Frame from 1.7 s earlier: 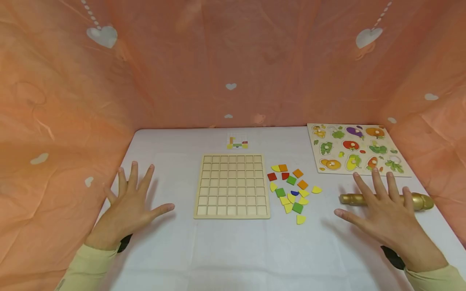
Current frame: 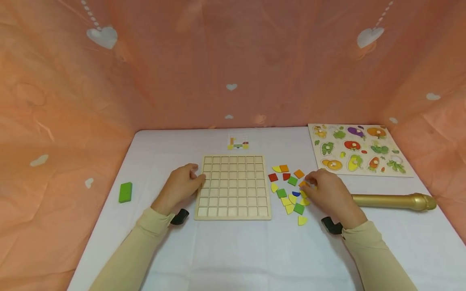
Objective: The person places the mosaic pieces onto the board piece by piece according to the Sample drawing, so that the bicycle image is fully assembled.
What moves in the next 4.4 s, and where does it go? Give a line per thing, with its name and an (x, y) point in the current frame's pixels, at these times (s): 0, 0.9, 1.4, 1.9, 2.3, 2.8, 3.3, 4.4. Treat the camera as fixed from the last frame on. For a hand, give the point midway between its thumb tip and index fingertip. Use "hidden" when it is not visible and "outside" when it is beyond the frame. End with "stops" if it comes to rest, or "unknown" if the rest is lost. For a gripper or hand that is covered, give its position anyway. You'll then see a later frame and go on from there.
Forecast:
orange square tile: (303, 184) (303, 184) (303, 183) (292, 177) (255, 170) (223, 173) (214, 175) (214, 176)
right hand: (300, 186) (300, 187) (300, 186) (289, 180) (252, 173) (220, 174) (212, 176) (211, 176)

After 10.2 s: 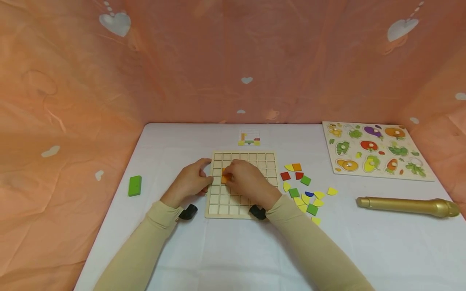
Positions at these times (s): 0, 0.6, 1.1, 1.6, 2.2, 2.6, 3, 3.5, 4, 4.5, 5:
orange square tile: (297, 167) (297, 167) (297, 167) (297, 167) (297, 167) (297, 167) (297, 167) (296, 168) (297, 167) (296, 166) (271, 174)
right hand: (222, 180) (222, 181) (222, 181) (239, 171) (282, 165) (294, 165) (294, 167) (293, 169) (293, 169) (293, 168) (268, 176)

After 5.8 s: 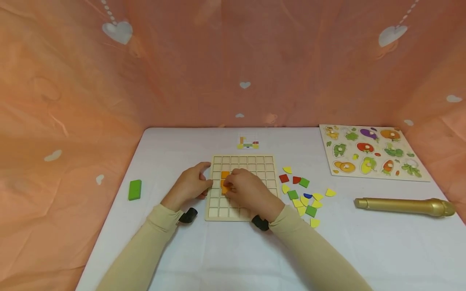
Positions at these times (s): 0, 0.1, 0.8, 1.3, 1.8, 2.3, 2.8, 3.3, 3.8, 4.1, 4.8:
right hand: (223, 191) (222, 192) (222, 193) (221, 193) (221, 194) (220, 194) (236, 189) (288, 191) (314, 197) (315, 198) (310, 196)

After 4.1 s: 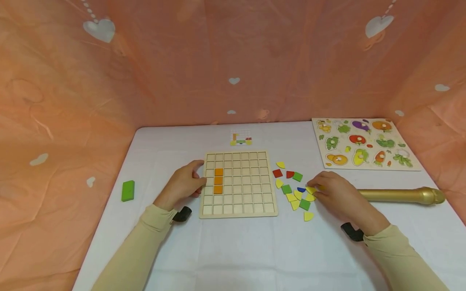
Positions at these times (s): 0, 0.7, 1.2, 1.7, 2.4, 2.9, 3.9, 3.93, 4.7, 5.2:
yellow quarter-circle tile: (310, 190) (308, 188) (297, 181) (253, 173) (228, 171) stops
right hand: (308, 192) (304, 190) (292, 183) (250, 174) (224, 171) stops

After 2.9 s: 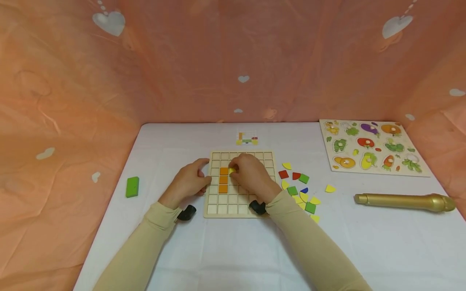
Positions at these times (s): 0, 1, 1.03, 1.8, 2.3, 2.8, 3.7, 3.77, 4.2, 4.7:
right hand: (228, 170) (228, 171) (228, 171) (228, 172) (228, 172) (248, 169) (311, 203) (314, 205) (319, 216) (318, 216)

